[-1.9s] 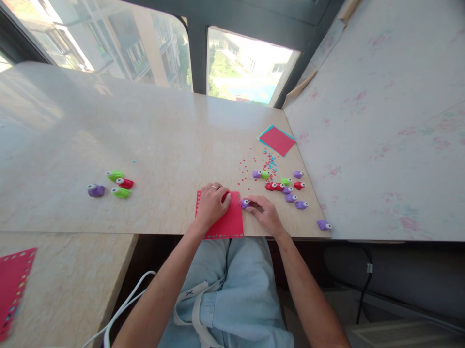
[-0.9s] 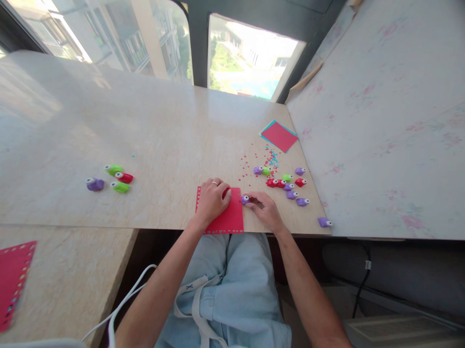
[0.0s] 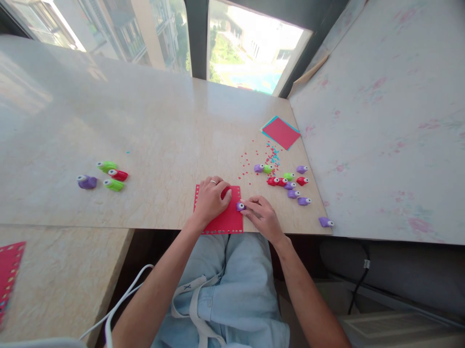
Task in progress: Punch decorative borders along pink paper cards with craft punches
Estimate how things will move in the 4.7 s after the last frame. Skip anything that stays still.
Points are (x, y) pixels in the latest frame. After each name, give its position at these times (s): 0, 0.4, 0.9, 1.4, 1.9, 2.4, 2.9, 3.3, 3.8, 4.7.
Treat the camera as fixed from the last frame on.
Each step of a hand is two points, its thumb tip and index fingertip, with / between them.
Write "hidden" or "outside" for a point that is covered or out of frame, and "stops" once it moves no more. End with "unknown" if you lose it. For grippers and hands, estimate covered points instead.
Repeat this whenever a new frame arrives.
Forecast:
purple craft punch: (241, 207) (240, 204) (240, 203) (241, 203) (240, 204) (240, 204) (240, 204) (241, 205) (248, 203) (152, 193)
right hand: (244, 211)/(240, 201) (243, 208)/(240, 198) (244, 209)/(241, 197) (247, 203)/(250, 201) (239, 201)/(248, 216) (239, 202)/(251, 216) (239, 202)/(252, 215) (251, 193)/(260, 209) (245, 208)/(245, 199) (144, 200)/(154, 197)

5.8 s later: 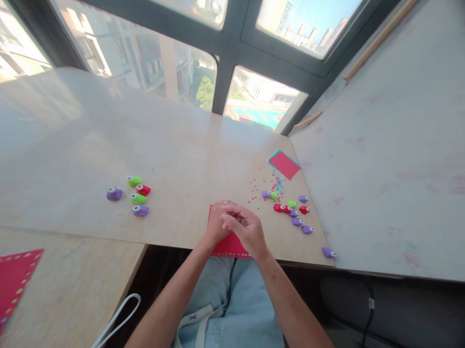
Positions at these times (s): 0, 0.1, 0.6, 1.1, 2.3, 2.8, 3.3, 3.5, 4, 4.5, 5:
purple craft punch: (266, 194) (266, 194) (266, 194) (266, 205) (263, 217) (257, 231) (253, 231) stops
right hand: (225, 216)/(221, 210) (251, 211)/(248, 207) (264, 200)/(270, 189) (262, 204)/(260, 201) (261, 220)/(259, 211) (257, 235)/(252, 225) (254, 235)/(251, 226) (254, 235)/(251, 227) (255, 237)/(253, 229) (255, 235)/(253, 225) (259, 227)/(262, 238)

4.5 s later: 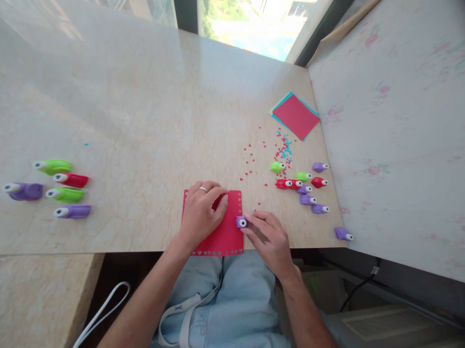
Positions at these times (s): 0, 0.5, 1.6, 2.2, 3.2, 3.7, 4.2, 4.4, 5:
purple craft punch: (241, 222) (243, 222) (242, 222) (244, 225) (258, 213) (225, 216) (119, 212) (103, 202) (80, 197)
right hand: (246, 228)/(243, 215) (251, 219)/(256, 230) (240, 219)/(257, 239) (242, 224)/(243, 213) (258, 219)/(258, 209) (226, 227)/(225, 214) (124, 218)/(126, 214) (108, 210)/(116, 207) (93, 204)/(88, 196)

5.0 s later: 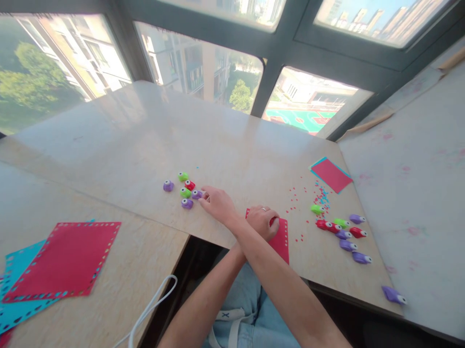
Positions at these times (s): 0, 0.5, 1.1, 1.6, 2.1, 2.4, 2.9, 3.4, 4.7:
pink paper card with punched border: (269, 237) (269, 237) (269, 237) (269, 237) (269, 237) (269, 237) (269, 237) (263, 235) (269, 212)
red craft punch: (323, 224) (323, 224) (321, 222) (308, 225) (307, 229) (306, 232) (307, 240) (311, 239) (296, 217)
left hand: (277, 219)/(279, 221) (278, 218)/(280, 220) (277, 217)/(278, 220) (278, 217)/(278, 219) (278, 217)/(278, 219) (278, 217)/(278, 219) (279, 218)/(279, 217) (275, 270)/(285, 248) (286, 234)/(286, 219)
right hand: (202, 200)/(199, 196) (308, 235)/(303, 226) (325, 228)/(323, 218) (309, 227)/(307, 221) (307, 231)/(308, 222) (308, 238)/(304, 226) (308, 245)/(309, 234) (313, 243)/(313, 236) (296, 220)/(295, 211)

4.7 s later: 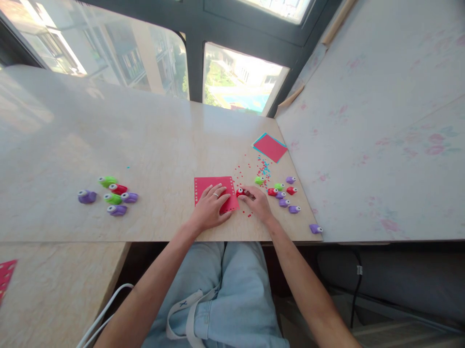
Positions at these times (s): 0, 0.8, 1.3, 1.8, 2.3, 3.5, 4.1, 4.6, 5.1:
pink paper card with punched border: (215, 195) (215, 190) (211, 181) (208, 181) (206, 179) (213, 189) stops
red craft punch: (241, 192) (239, 189) (255, 195) (231, 186) (238, 165) (238, 187) stops
left hand: (232, 210)/(231, 197) (229, 208)/(230, 197) (216, 187)/(213, 194) (209, 184)/(209, 189) (205, 182)/(206, 184) (223, 205)/(224, 200) stops
right hand: (240, 195)/(238, 188) (239, 193)/(237, 187) (257, 200)/(251, 192) (236, 188)/(230, 183) (241, 167)/(240, 164) (239, 191)/(237, 185) stops

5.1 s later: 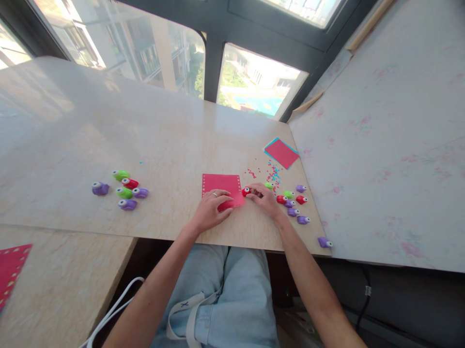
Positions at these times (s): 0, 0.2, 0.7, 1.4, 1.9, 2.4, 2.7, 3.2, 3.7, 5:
right hand: (247, 195)/(245, 188) (248, 194)/(245, 189) (247, 194)/(245, 189) (247, 196)/(244, 190) (247, 199)/(244, 191) (244, 198)/(244, 189) (244, 197)/(242, 190) (243, 198)/(243, 191) (243, 197)/(243, 192) (243, 190)/(251, 198)

